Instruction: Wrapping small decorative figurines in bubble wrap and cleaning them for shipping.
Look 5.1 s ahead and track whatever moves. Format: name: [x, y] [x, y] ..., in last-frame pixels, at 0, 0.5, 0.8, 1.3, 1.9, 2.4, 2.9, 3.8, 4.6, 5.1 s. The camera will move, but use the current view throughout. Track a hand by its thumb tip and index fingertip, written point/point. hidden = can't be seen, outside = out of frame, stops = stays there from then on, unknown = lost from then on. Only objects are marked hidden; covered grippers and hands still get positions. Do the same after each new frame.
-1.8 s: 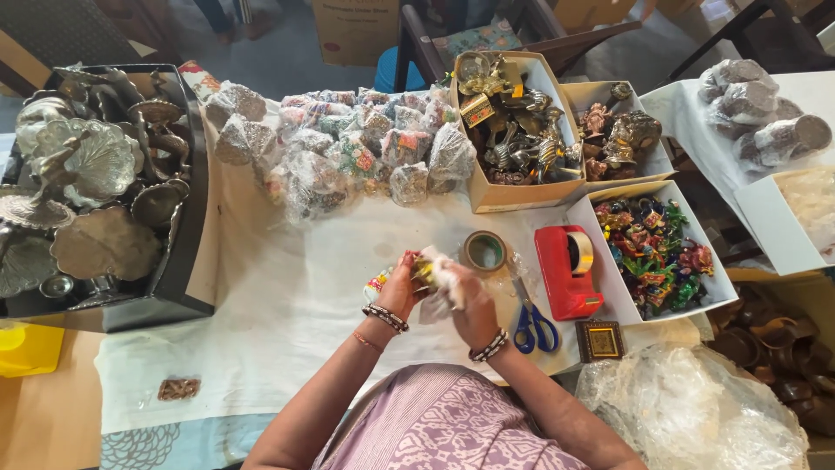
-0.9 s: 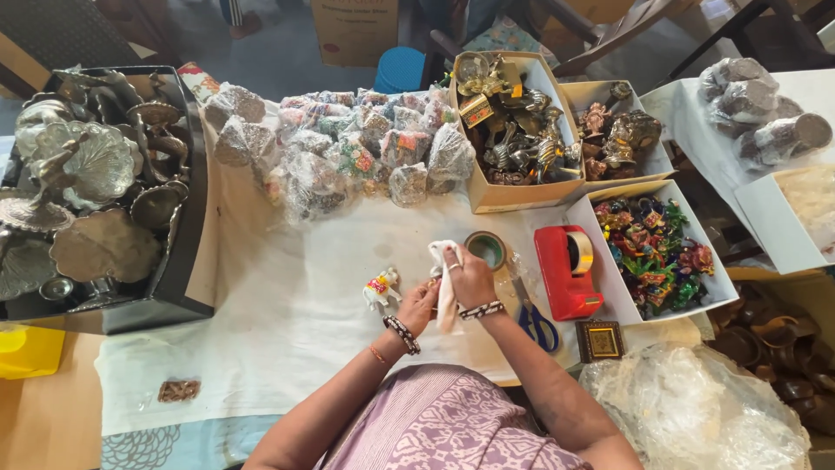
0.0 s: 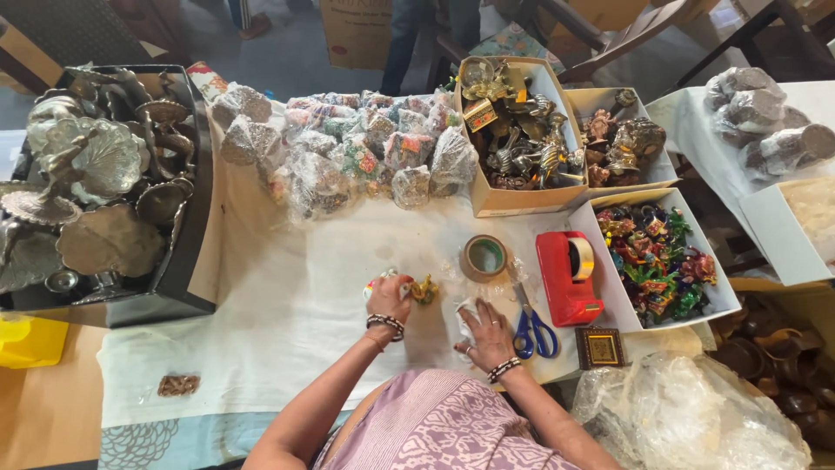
white painted elephant figurine: [378, 283] [387, 296] [373, 284] [396, 282] [428, 280] [403, 279] [400, 287] [397, 273] [351, 266] [351, 266]
small white wiping cloth: [466, 320] [467, 326] [489, 329] [490, 316] [441, 294] [421, 297] [442, 284] [406, 282] [447, 324] [434, 289]
left hand: [409, 293]/[409, 280] [399, 307]/[386, 277] [382, 276]/[372, 275] [468, 300]/[488, 308] [408, 277]/[430, 275] [400, 276]/[388, 260] [396, 281]/[405, 283] [398, 269]/[410, 265] [422, 296]/[428, 274] [424, 282]/[434, 284]
right hand: [458, 348]/[460, 307] [462, 353]/[460, 326] [490, 330]/[485, 315] [488, 296]/[484, 288] [460, 321]/[445, 301] [426, 302]/[428, 275] [453, 271]/[460, 266] [429, 312]/[407, 289] [457, 335]/[449, 317] [440, 302]/[443, 287]

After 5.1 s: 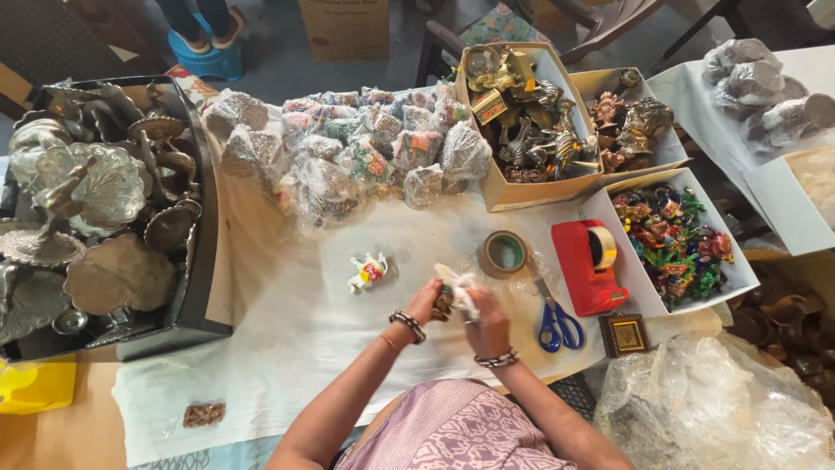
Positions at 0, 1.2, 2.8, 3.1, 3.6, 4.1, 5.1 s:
white painted elephant figurine: [369, 272] [358, 272] [478, 341] [475, 344] [475, 340] [477, 329] [421, 298]
gold and green elephant figurine: [444, 303] [418, 282] stops
small white wiping cloth: [458, 289] [469, 317] [462, 329] [458, 331] [458, 328] [460, 313] [433, 273]
left hand: [438, 280]/[448, 282] [402, 271]/[393, 248] unknown
right hand: [465, 301]/[468, 286] [475, 340]/[470, 319] [478, 318]/[473, 320] [476, 317]/[472, 319] [476, 317]/[472, 318] [478, 303]/[474, 303] [433, 303]/[434, 274]

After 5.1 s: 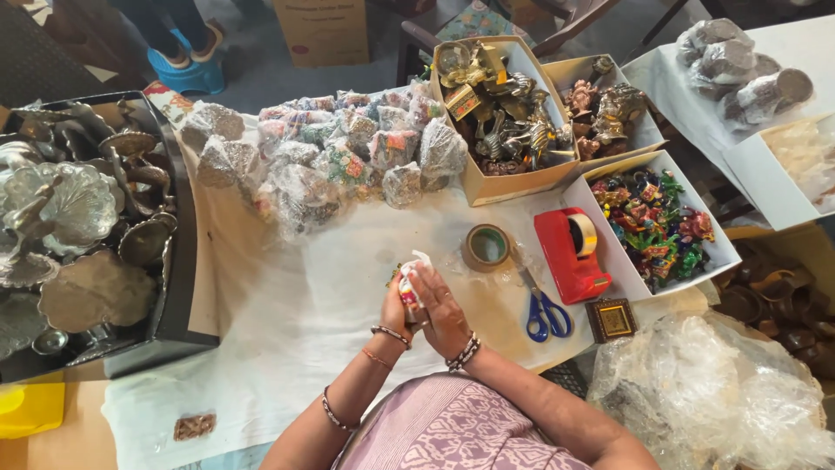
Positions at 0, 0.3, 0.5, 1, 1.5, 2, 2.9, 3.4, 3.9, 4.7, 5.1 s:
white painted elephant figurine: [410, 294] [410, 308] [375, 275] [351, 267] [351, 267] [351, 267] [356, 262] [385, 280] [416, 298] [347, 278] [347, 278]
gold and green elephant figurine: [397, 275] [397, 275] [397, 275] [397, 275] [417, 297] [439, 313] [408, 285] [408, 285] hidden hidden [421, 299]
small white wiping cloth: [417, 268] [431, 295] [463, 298] [464, 299] [454, 298] [449, 291] [465, 311] [424, 289] [427, 279] [461, 303] [457, 294]
left hand: [401, 272]/[419, 271] [397, 282]/[415, 295] [374, 264]/[373, 269] [416, 288]/[410, 264] [415, 289]/[420, 283] [438, 288]/[446, 291] [363, 274]/[359, 250] [417, 280]/[431, 277] [411, 272]/[424, 268] [420, 299]/[418, 272] [427, 286]/[427, 282]
right hand: [419, 297]/[418, 268] [445, 308]/[431, 293] [464, 313]/[459, 298] [463, 326]/[457, 302] [457, 311]/[455, 298] [450, 281]/[447, 282] [463, 315]/[465, 305] [430, 292]/[432, 275] [433, 301]/[425, 276] [459, 330]/[453, 306] [461, 311]/[452, 289]

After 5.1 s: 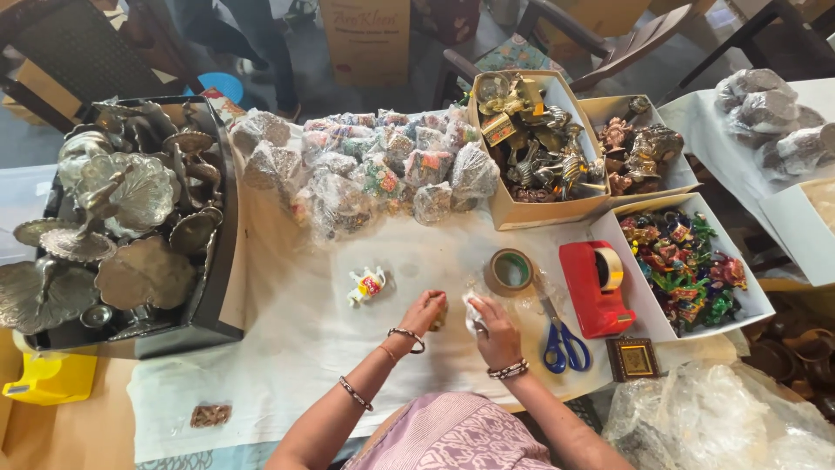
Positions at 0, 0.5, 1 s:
gold and green elephant figurine: [437, 313] [448, 329] [406, 287]
small white wiping cloth: [474, 312] [449, 304] [473, 332]
left hand: [445, 301]/[444, 297] [444, 300]/[461, 309] [419, 286]/[405, 273]
right hand: [476, 329]/[470, 306] [451, 308]/[450, 296] [477, 349]/[464, 326]

